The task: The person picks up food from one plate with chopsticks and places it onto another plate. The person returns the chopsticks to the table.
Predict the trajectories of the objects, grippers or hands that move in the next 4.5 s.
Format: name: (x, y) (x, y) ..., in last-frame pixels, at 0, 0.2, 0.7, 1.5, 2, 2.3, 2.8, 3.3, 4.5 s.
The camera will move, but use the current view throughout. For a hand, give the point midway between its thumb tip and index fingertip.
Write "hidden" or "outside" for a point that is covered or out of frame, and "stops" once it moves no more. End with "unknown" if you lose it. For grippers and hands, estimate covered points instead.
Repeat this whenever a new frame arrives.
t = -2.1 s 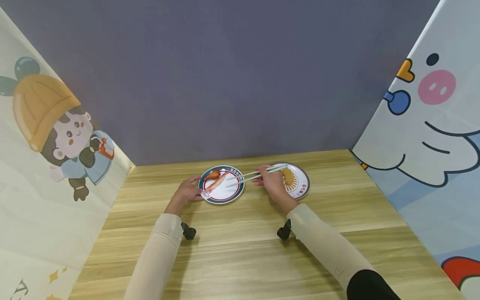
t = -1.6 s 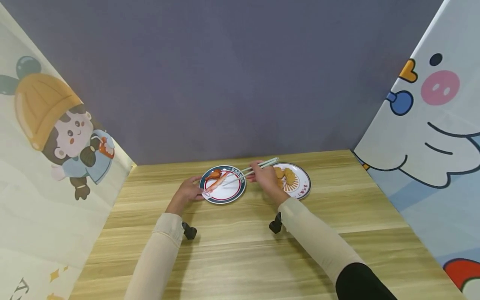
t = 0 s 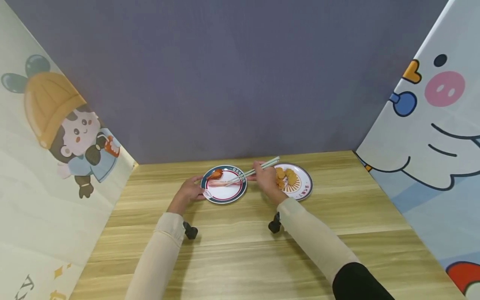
pale green chopsticks: (252, 171) (255, 171) (259, 172) (275, 172) (286, 172) (292, 173) (304, 176) (313, 177) (333, 183)
red and white crab leg: (224, 183) (225, 183) (228, 183) (240, 177) (248, 175) (255, 174) (266, 173) (274, 171) (293, 170)
right hand: (255, 165) (258, 165) (263, 165) (282, 166) (295, 167) (300, 168) (313, 171) (322, 174) (343, 179)

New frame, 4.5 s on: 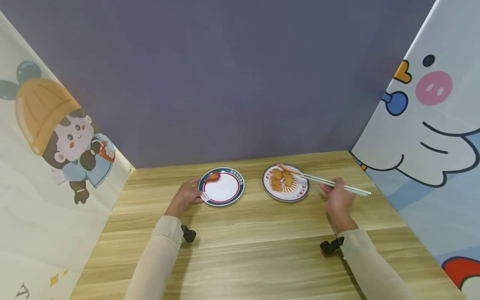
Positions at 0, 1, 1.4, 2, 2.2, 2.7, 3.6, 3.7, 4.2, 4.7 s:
pale green chopsticks: (329, 182) (337, 186) (333, 184) (323, 177) (319, 176) (308, 176) (292, 176) (288, 176) (274, 176) (264, 174)
red and white crab leg: (289, 170) (292, 186) stops
right hand: (339, 179) (344, 182) (340, 179) (330, 172) (325, 172) (315, 171) (296, 171) (294, 170) (276, 170) (267, 169)

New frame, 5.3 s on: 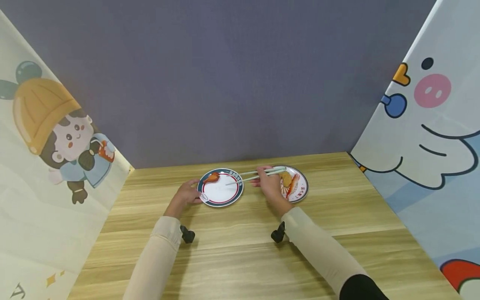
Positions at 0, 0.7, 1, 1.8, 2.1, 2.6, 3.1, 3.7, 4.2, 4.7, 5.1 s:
pale green chopsticks: (256, 174) (245, 174) (243, 173) (239, 174) (241, 174) (243, 174) (247, 174) (256, 174) (265, 172) (274, 170) (282, 169)
small brown chicken drumstick: (213, 178) (213, 178) (213, 178) (213, 178) (213, 177) (215, 177) (218, 179) (227, 178) (235, 176) (242, 174) (249, 172)
right hand: (259, 169) (248, 167) (245, 166) (242, 167) (245, 167) (247, 167) (251, 167) (262, 168) (271, 166) (280, 163) (288, 162)

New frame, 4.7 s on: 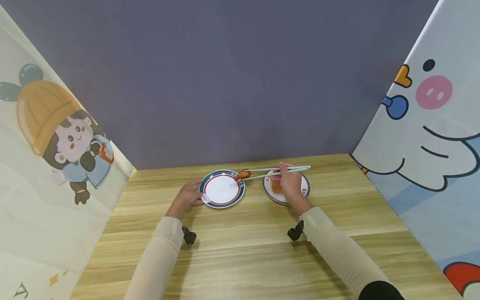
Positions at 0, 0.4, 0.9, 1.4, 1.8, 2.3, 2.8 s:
pale green chopsticks: (275, 172) (284, 170) (292, 170) (299, 171) (303, 170) (302, 170) (295, 172)
small brown chicken drumstick: (244, 175) (251, 174) (258, 176) (266, 176) stops
right hand: (282, 164) (290, 163) (298, 163) (306, 164) (311, 164) (309, 165) (299, 168)

